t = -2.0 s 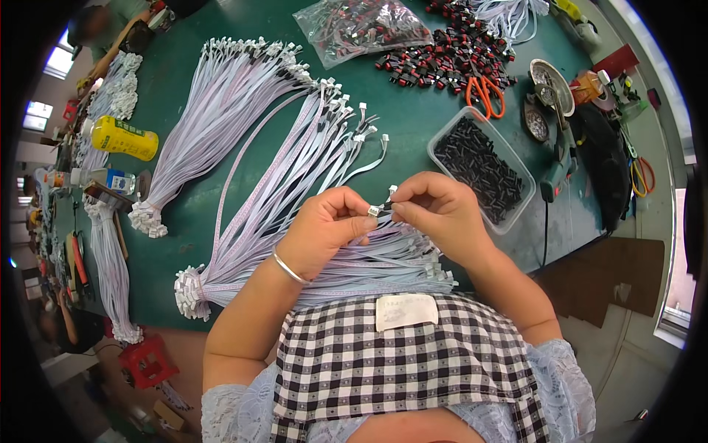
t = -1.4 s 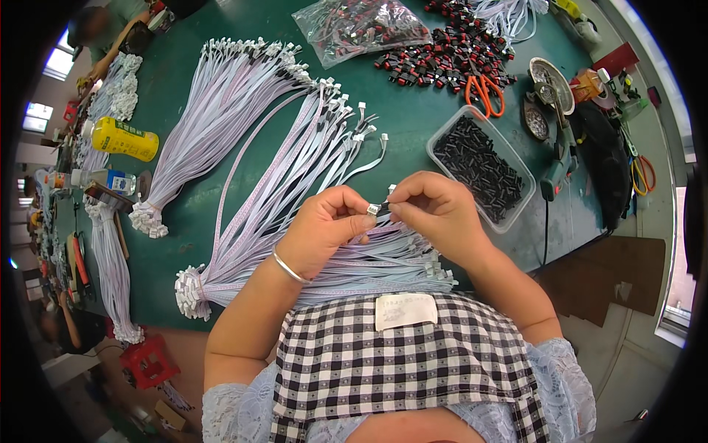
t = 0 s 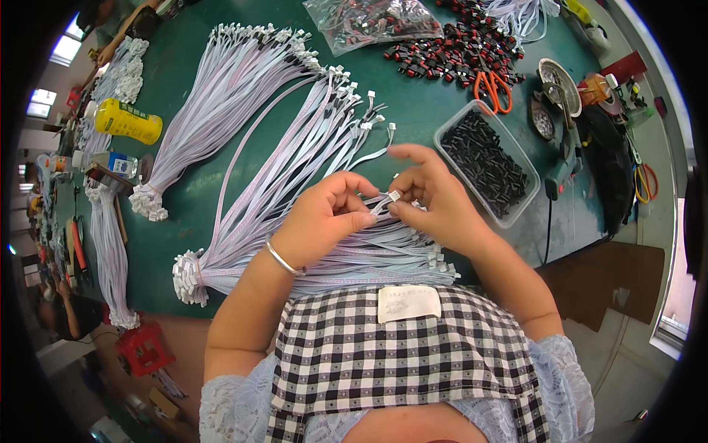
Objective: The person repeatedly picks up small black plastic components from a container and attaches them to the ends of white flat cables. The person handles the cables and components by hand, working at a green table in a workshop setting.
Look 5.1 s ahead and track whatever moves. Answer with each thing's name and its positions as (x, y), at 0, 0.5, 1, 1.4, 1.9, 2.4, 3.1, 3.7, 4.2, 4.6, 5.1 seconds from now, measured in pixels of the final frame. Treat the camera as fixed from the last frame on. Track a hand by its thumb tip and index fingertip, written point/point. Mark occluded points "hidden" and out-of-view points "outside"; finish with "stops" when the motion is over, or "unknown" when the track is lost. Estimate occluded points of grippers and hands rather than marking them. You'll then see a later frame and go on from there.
white flat cable with connector: (393, 197) (402, 191) (401, 161) (382, 129) hidden hidden hidden hidden hidden hidden hidden
left hand: (372, 219)/(372, 194) (372, 207)/(366, 187) (363, 173)/(359, 160) (368, 173)/(374, 163) (399, 192)/(400, 188) (403, 189)/(403, 188) (401, 206)/(396, 202) (401, 197)/(400, 193) (398, 202)/(395, 199) stops
right hand: (396, 208)/(390, 156) (388, 204)/(382, 191) (399, 176)/(394, 158) (491, 179)/(489, 164) (489, 166)/(490, 158) (451, 209)/(443, 196) (418, 201)/(418, 191) (430, 182)/(425, 180) (424, 192)/(420, 184) (420, 195)/(416, 186) (419, 198)/(418, 186)

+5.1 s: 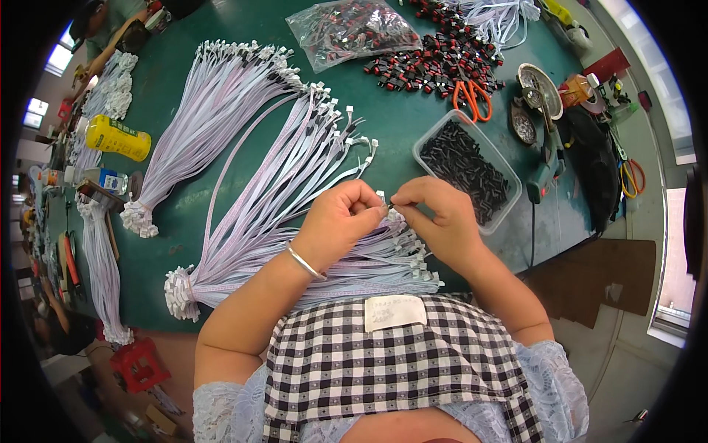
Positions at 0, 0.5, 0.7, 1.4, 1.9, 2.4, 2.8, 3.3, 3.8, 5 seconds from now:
white flat cable with connector: (385, 206) (386, 207) (385, 206) (383, 208) (383, 208) (336, 117) hidden hidden hidden hidden
white flat cable with connector: hidden hidden hidden hidden hidden hidden (386, 211) (380, 190) (375, 201) (370, 196)
left hand: (381, 214)/(378, 213) (382, 216)/(378, 215) (380, 212)/(378, 211) (381, 227)/(385, 197) (381, 223)/(388, 193) (336, 135)/(325, 131) (380, 215)/(365, 208) (376, 206)/(378, 202) (380, 220)/(375, 215) (379, 212)/(380, 207)
right hand: (400, 209)/(398, 197) (401, 210)/(397, 200) (400, 208)/(399, 199) (405, 211)/(398, 205) (400, 219)/(394, 211) (468, 178)/(467, 161) (471, 182)/(468, 171) (471, 182)/(460, 167) (465, 209)/(451, 196) (472, 177)/(463, 164)

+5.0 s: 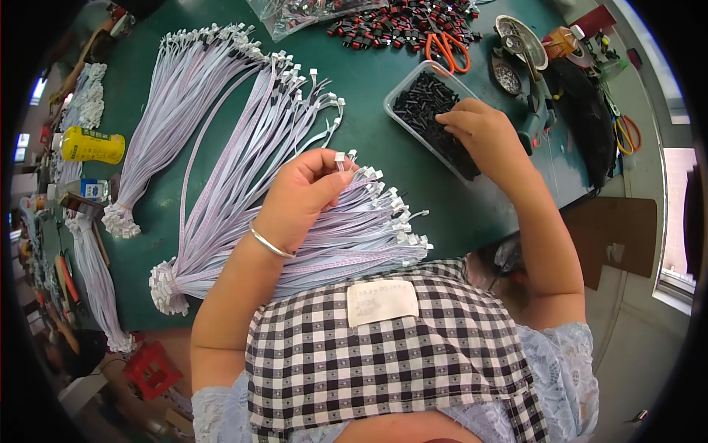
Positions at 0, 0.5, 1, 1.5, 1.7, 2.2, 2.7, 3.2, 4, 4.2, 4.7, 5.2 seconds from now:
white flat cable with connector: (340, 159) (346, 163) (346, 165) (345, 164) (345, 163) (345, 163) (349, 166) (350, 167) (348, 160) (328, 113) hidden hidden
small black sleeve: hidden (384, 173) (370, 169) (366, 170) (367, 168) (364, 168) (364, 170) (363, 171) hidden hidden hidden hidden
left hand: (351, 175)/(352, 170) (354, 181)/(361, 175) (352, 183)/(357, 177) (351, 182)/(356, 177) (352, 181)/(358, 175) (354, 180)/(357, 172) (354, 182)/(356, 176) (353, 183)/(353, 176) (342, 184)/(336, 157) (312, 136)/(307, 125) (320, 146)/(315, 140) (339, 170)/(338, 159)
right hand: (453, 131)/(441, 117) (404, 184)/(389, 170) (378, 170)/(369, 161) (373, 168)/(371, 165) (375, 167)/(373, 165) (373, 167)/(371, 165) (375, 171)/(371, 163) (375, 174)/(372, 168) (356, 176)/(354, 148) (396, 133)/(397, 107) (415, 202)/(416, 199) (455, 141)/(455, 141)

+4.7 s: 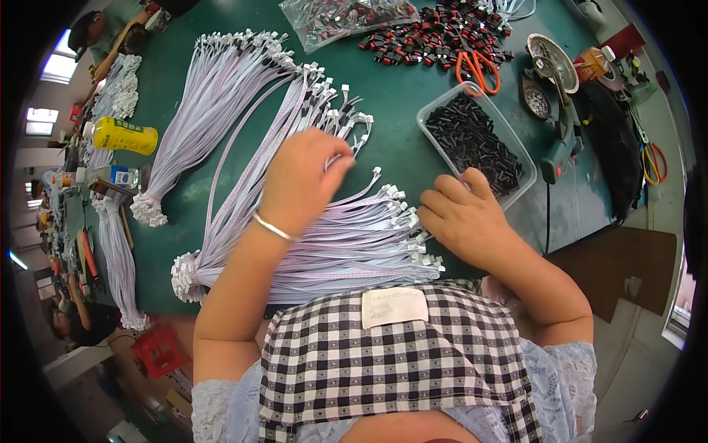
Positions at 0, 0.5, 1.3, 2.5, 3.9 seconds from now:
white flat cable with connector: hidden (375, 170) (375, 187) (370, 190) (376, 185)
left hand: (346, 162)/(342, 155) (363, 186)/(363, 175) (364, 194)/(368, 184) (361, 191)/(364, 188) (356, 206)/(360, 178)
right hand: (434, 223)/(436, 220) (480, 164)/(480, 164) (477, 168)/(466, 159) (384, 186)/(384, 174) (388, 184)/(385, 168)

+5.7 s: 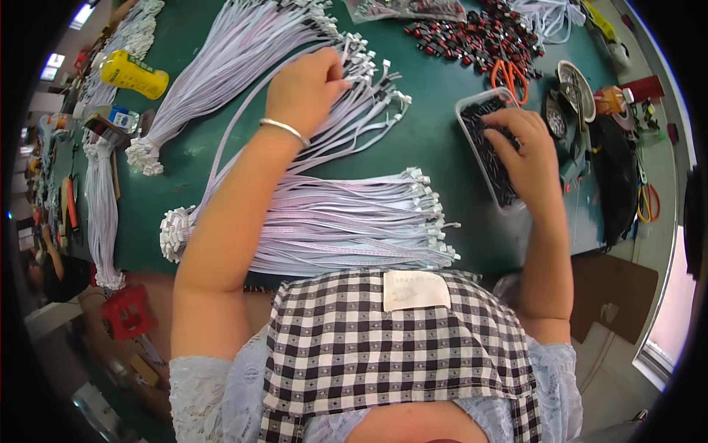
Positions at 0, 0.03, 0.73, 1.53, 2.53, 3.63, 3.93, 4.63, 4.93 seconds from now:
white flat cable with connector: hidden hidden hidden (420, 173) (417, 177) (419, 174) (417, 176) (426, 188) (424, 189)
left hand: (352, 89)/(338, 81) (346, 88)/(332, 81) (391, 174)/(396, 166) (408, 177)/(410, 171) (411, 184)/(412, 177) (412, 183)/(410, 175) (409, 183)/(413, 174) (400, 192)/(412, 164) (398, 193)/(406, 177)
right hand: (487, 138)/(486, 117) (498, 143)/(497, 123) (506, 150)/(507, 145) (443, 263)/(439, 255) (440, 182)/(436, 171) (433, 179)/(433, 169) (433, 177)/(431, 167) (434, 187)/(431, 177) (433, 189)/(430, 179)

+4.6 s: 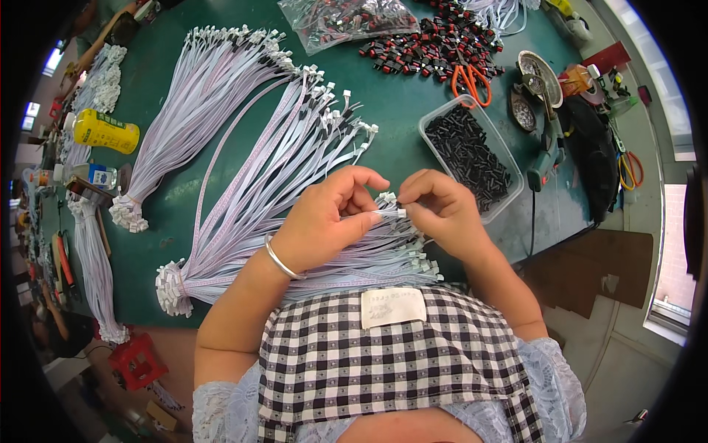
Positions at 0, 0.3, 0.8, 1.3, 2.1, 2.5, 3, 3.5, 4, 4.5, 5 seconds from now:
white flat cable with connector: (398, 213) (397, 213) (392, 211) (384, 206) (382, 199) (377, 209) (377, 211) (380, 201) (378, 205) (384, 202) (326, 118)
small black sleeve: (396, 199) (397, 199) (399, 200) (392, 201) (381, 199) (380, 200) (380, 202) (379, 203) (380, 206) hidden hidden
left hand: (373, 221)/(381, 191) (372, 222)/(378, 204) (373, 221)/(375, 208) (375, 215)/(375, 205) (372, 211)/(370, 200) (370, 216)/(371, 207) (369, 218)/(370, 209) (368, 212)/(369, 204) (370, 212)/(369, 204) (371, 207)/(370, 195) (320, 127)/(315, 119)
right hand: (407, 209)/(402, 201) (406, 212)/(401, 203) (406, 208)/(406, 199) (401, 207)/(404, 201) (402, 208)/(404, 200) (410, 193)/(406, 185) (404, 198)/(400, 191) (397, 204)/(396, 194) (392, 202)/(391, 193) (390, 200)/(389, 184) (458, 141)/(455, 125)

